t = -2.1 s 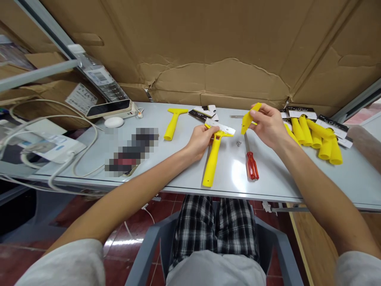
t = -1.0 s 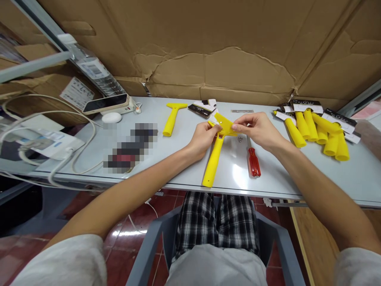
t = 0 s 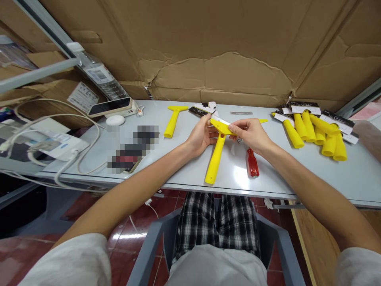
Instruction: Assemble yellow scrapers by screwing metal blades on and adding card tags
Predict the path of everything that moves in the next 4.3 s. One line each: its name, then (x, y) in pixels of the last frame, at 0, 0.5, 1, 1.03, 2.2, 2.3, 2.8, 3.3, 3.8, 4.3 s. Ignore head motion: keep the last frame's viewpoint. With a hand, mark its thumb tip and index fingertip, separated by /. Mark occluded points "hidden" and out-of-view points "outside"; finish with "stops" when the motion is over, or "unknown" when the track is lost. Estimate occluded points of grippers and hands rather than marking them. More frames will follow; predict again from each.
yellow scraper handle: (217, 153) (218, 152) (219, 152) (219, 152) (225, 149) (226, 149) (226, 151) (229, 152) (229, 155) (226, 151)
yellow clamp plate: (221, 127) (224, 128) (228, 127) (228, 127) (216, 108) (219, 112) (223, 120) (228, 125) (230, 128) (227, 123)
metal scraper blade: (221, 121) hidden hidden hidden (228, 121) (230, 121) (233, 124) hidden hidden hidden
left hand: (217, 116)/(221, 123) (225, 124)/(219, 120) (223, 122)/(219, 121) (222, 121)/(219, 121) (208, 104)/(205, 108) (211, 107)/(209, 110) (218, 113)/(216, 115) (224, 123)/(220, 121) (225, 127)/(223, 126) (223, 119)/(219, 119)
right hand: (223, 125)/(225, 130) (225, 124)/(227, 130) (237, 111)/(232, 117) (238, 111)/(233, 116) (236, 124)/(234, 122) (236, 124)/(234, 121) (238, 125)/(236, 121) (235, 123)/(234, 121) (239, 126)/(233, 123) (234, 123)/(235, 123)

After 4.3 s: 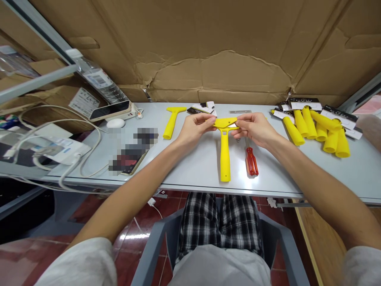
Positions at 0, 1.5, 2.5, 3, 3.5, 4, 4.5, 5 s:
yellow scraper handle: (224, 150) (222, 151) (223, 151) (225, 140) (225, 148) (228, 145) (230, 145) (232, 147)
yellow clamp plate: (225, 122) (223, 129) (236, 148) (233, 137) (231, 126) (228, 116) (228, 120) (230, 123)
left hand: (219, 119)/(216, 119) (214, 121)/(214, 117) (216, 125)/(219, 121) (246, 158)/(245, 162) (246, 144)/(253, 148) (221, 112)/(214, 109) (217, 117)/(216, 114) (223, 124)/(220, 120)
right hand: (232, 122)/(233, 122) (232, 123)/(233, 123) (231, 125)/(234, 124) (234, 123)/(236, 122) (238, 120)/(240, 117) (237, 121)/(240, 117) (239, 120)/(238, 118) (239, 117)/(236, 118)

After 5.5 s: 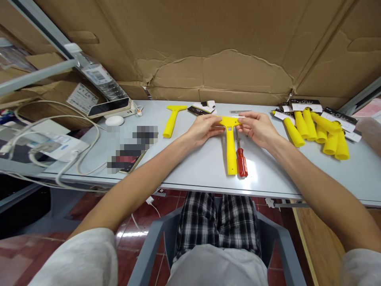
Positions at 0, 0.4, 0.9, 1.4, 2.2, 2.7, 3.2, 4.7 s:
yellow scraper handle: (230, 145) (222, 144) (210, 140) (209, 140) (212, 150) (211, 150) (213, 146) (203, 145)
yellow clamp plate: (230, 122) (224, 120) (217, 115) (220, 117) (233, 129) (233, 130) (229, 126) (226, 125)
metal scraper blade: hidden hidden (219, 112) (222, 113) hidden hidden (233, 123) (230, 124)
small metal screw: hidden hidden (247, 136) (246, 134) (230, 123) hidden hidden (230, 117)
left hand: (223, 120)/(222, 118) (227, 121)/(231, 125) (219, 121)/(217, 120) (222, 123)/(220, 124) (236, 133)/(229, 142) (234, 135)/(230, 142) (229, 131)/(228, 137) (223, 132)/(222, 137)
right hand: (237, 120)/(238, 116) (234, 120)/(237, 115) (254, 126)/(252, 125) (249, 136)/(248, 137) (228, 121)/(229, 123) (229, 118)/(233, 117) (235, 118)/(237, 121) (230, 117)/(230, 116)

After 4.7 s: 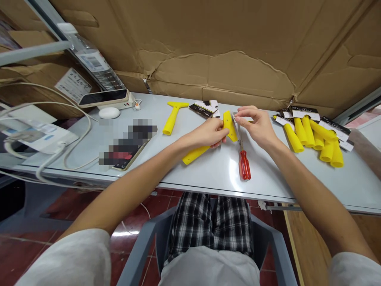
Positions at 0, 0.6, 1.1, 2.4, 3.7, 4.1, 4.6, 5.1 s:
yellow scraper handle: (206, 145) (209, 147) (210, 146) (210, 139) (212, 139) (206, 133) stops
yellow clamp plate: (230, 126) (231, 127) (231, 127) (231, 122) (231, 125) (222, 111) (218, 104) (216, 105)
metal scraper blade: (235, 126) hidden hidden (234, 118) hidden (225, 104) (220, 98) (217, 99)
red-handled screwdriver: (243, 154) (243, 154) (243, 154) (243, 154) (243, 154) (243, 154) (246, 153) (264, 131)
left hand: (227, 133)/(225, 138) (229, 133)/(227, 140) (230, 132)/(225, 138) (229, 128)/(229, 118) (219, 131)/(224, 122) (220, 124)/(221, 123) (220, 119)/(216, 115) (219, 118)/(215, 116)
right hand: (235, 118)/(234, 117) (228, 123)/(230, 122) (229, 121)/(235, 120) (229, 126)/(233, 130) (229, 126)/(232, 130) (243, 112)/(246, 124) (238, 154)/(258, 153) (263, 133)/(265, 133)

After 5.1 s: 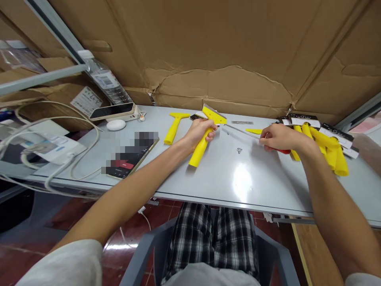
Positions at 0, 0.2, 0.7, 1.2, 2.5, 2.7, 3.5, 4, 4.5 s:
yellow scraper handle: (204, 141) (205, 143) (208, 149) (208, 151) (208, 150) stops
yellow clamp plate: (214, 116) (216, 118) (223, 124) (222, 125) (220, 123) (220, 122) stops
metal scraper blade: (215, 110) (217, 112) (224, 118) (222, 119) (221, 118) (221, 117) stops
red-handled screwdriver: (262, 140) (271, 132) (270, 133) (268, 134) (269, 133) (272, 131) (271, 136) (252, 129) (241, 126)
small metal screw: hidden hidden hidden hidden (230, 125) (231, 128) (235, 142) (235, 142) (241, 140)
left hand: (218, 129)/(213, 126) (218, 129)/(215, 127) (223, 134)/(220, 132) (223, 135)/(222, 131) (220, 132)/(218, 129) stops
right hand: (262, 142)/(265, 142) (273, 137)/(272, 137) (274, 139)/(272, 137) (273, 139)/(271, 136) (274, 138)/(273, 134) (277, 137)/(276, 132) (276, 142)/(275, 136) (255, 141)/(256, 141) (245, 142)/(246, 141)

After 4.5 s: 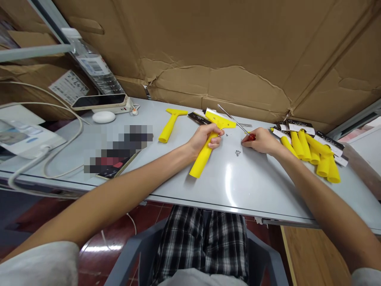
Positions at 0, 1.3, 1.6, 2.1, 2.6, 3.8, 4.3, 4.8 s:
yellow scraper handle: (207, 148) (215, 166) (215, 166) (212, 161) (208, 152) (209, 154) stops
yellow clamp plate: (220, 121) (230, 139) (230, 139) (229, 134) (220, 125) stops
metal scraper blade: (221, 115) (233, 133) (233, 132) (231, 129) (222, 120) stops
red-handled screwdriver: (242, 128) (245, 128) (245, 129) (266, 112) (270, 116) (279, 123) stops
small metal screw: (242, 143) (243, 144) (244, 144) (245, 139) (232, 130) (230, 132) stops
left hand: (222, 132)/(219, 129) (235, 152)/(231, 150) (233, 153)/(230, 151) (228, 145)/(227, 143) (221, 135)/(217, 133) (222, 138)/(217, 135) stops
right hand: (243, 145)/(244, 144) (234, 143)/(238, 147) (232, 145)/(239, 148) (256, 131)/(257, 118) (275, 123)/(279, 118) (287, 123)/(305, 114) (290, 120)/(310, 114) (290, 121)/(309, 115)

